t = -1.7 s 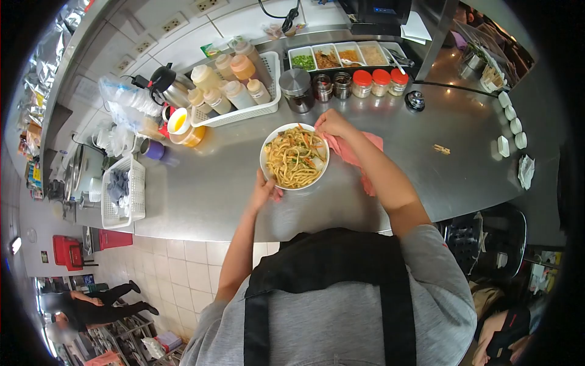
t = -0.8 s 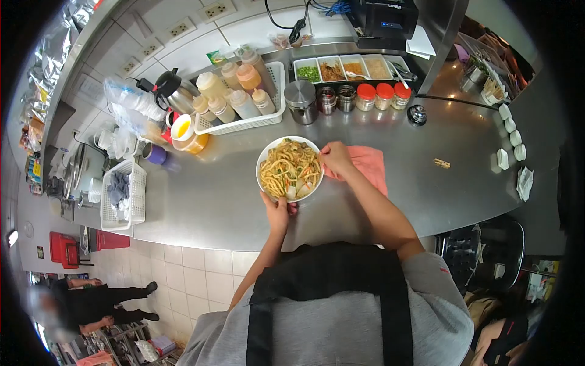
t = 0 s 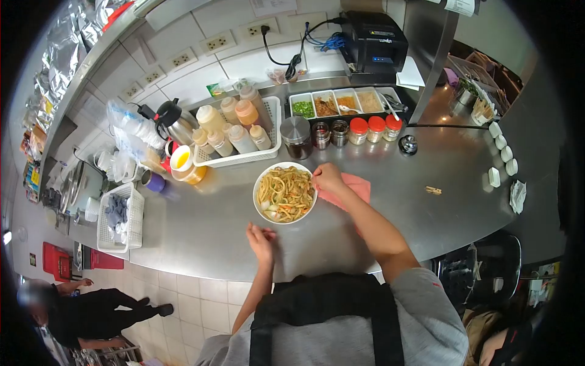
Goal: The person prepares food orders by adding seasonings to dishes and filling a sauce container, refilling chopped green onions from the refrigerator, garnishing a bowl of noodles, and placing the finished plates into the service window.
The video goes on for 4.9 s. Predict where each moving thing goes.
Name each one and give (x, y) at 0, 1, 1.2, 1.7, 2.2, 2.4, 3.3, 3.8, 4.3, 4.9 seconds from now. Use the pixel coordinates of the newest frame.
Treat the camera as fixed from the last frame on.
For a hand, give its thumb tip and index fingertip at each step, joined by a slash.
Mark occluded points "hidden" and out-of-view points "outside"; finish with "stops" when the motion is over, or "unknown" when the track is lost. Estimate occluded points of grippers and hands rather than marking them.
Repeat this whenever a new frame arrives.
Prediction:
white bowl of noodles: (285, 193) (282, 206) (283, 216) (279, 206) (280, 204) (284, 200) (291, 191) stops
pink cloth: (352, 190) (350, 190) (348, 191) (347, 196) (351, 201) (352, 199) (331, 239) (230, 238) (229, 234) (228, 230)
left hand: (258, 223)/(249, 219) (264, 230)/(247, 217) (257, 235)/(246, 217) (264, 240)/(261, 235) (278, 228)/(266, 224) (274, 222)/(265, 216) (339, 254)/(345, 236) (235, 240)/(230, 224) (237, 219)/(223, 212) (237, 214)/(223, 207)
right hand: (313, 181)/(314, 181) (311, 187)/(310, 191) (310, 191)/(307, 195) (310, 199)/(311, 201) (311, 203)/(313, 205) (317, 190)/(316, 192) (351, 224)/(348, 219) (349, 141)/(348, 141) (302, 113)/(300, 110) (323, 98)/(320, 102)

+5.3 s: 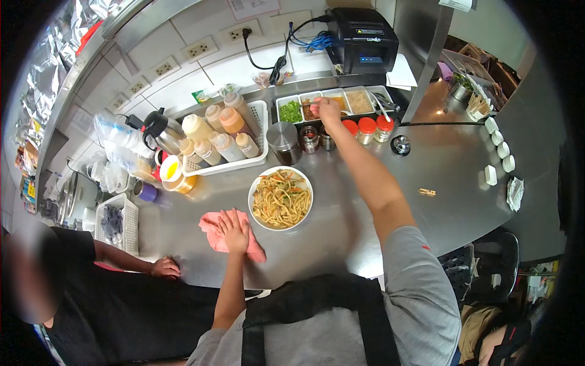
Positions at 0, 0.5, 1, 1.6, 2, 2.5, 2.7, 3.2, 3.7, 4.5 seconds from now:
metal garnish spoon: (301, 106) (292, 166) (286, 185) (292, 143) hidden hidden hidden hidden hidden (305, 147)
left hand: (245, 221)/(233, 209) (231, 228)/(219, 215) (250, 232)/(237, 218) unknown
right hand: (322, 97)/(314, 100) (317, 147)/(307, 153) (303, 176)/(296, 180) (313, 145)/(308, 143) (289, 111)/(295, 114) (325, 106)/(325, 107) (324, 104)/(325, 105) (327, 110)/(330, 110) (333, 108)/(337, 110) (324, 145)/(320, 149)

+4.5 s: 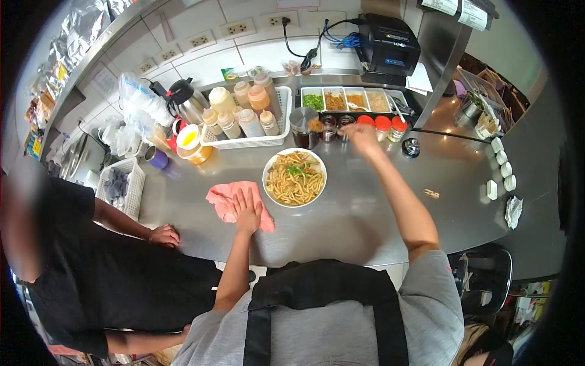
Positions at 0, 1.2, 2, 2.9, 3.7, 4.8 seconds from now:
white bowl of noodles: (294, 178) (294, 178) (294, 178) (294, 178) (299, 188) (360, 221)
pink cloth: hidden (237, 204) hidden (237, 203) (244, 233) (244, 233)
metal garnish spoon: (327, 128) (308, 162) (339, 118) (339, 103) hidden hidden
right hand: (345, 130)/(341, 133) (323, 163)/(321, 162) (353, 120)/(349, 124) (327, 181)/(322, 185) (328, 200)/(326, 198) (373, 240)/(373, 230)

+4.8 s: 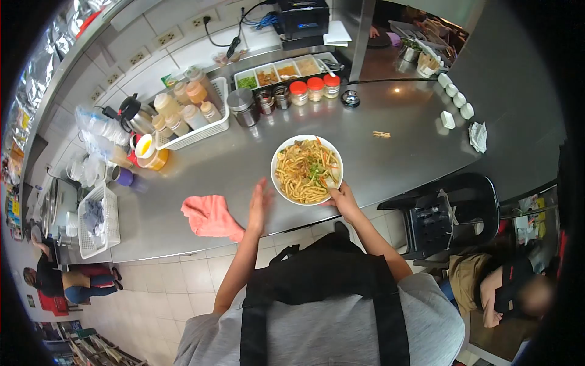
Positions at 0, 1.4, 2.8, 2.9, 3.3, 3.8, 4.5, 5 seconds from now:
white bowl of noodles: (307, 169) (394, 76) (364, 36) stops
wooden clothespin: (381, 135) (381, 135) (391, 120) (393, 114) (388, 120) (386, 119) stops
wooden clothespin: hidden hidden (381, 62) (381, 62) (381, 62) (368, 62) (381, 62) (381, 62)
left hand: (258, 188)/(263, 180) (314, 154)/(313, 155) (361, 41)/(354, 35) (359, 42)/(350, 37) (344, 52)/(340, 48) (324, 87)/(319, 85) (332, 77)/(326, 75) outside
right hand: (329, 187)/(328, 179) (406, 82)/(403, 84) (404, 109)/(399, 110) (407, 105)/(402, 105) (391, 105)/(388, 105) (366, 74)/(367, 69) (383, 75)/(383, 70) (389, 116)/(386, 109)

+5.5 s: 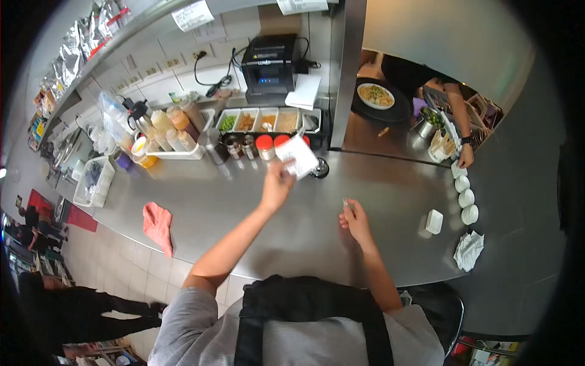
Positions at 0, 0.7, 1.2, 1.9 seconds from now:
wooden clothespin: (346, 205) (308, 209) (317, 210) (329, 213)
paper order ticket: (297, 156) (293, 199) (294, 199) (241, 14)
left hand: (287, 175)/(290, 161) (290, 215)/(289, 202) (290, 215)/(290, 202) (225, 27)/(227, 16)
right hand: (344, 209)/(344, 203) (306, 211)/(306, 210) (319, 202)/(321, 202) (329, 216)/(331, 213)

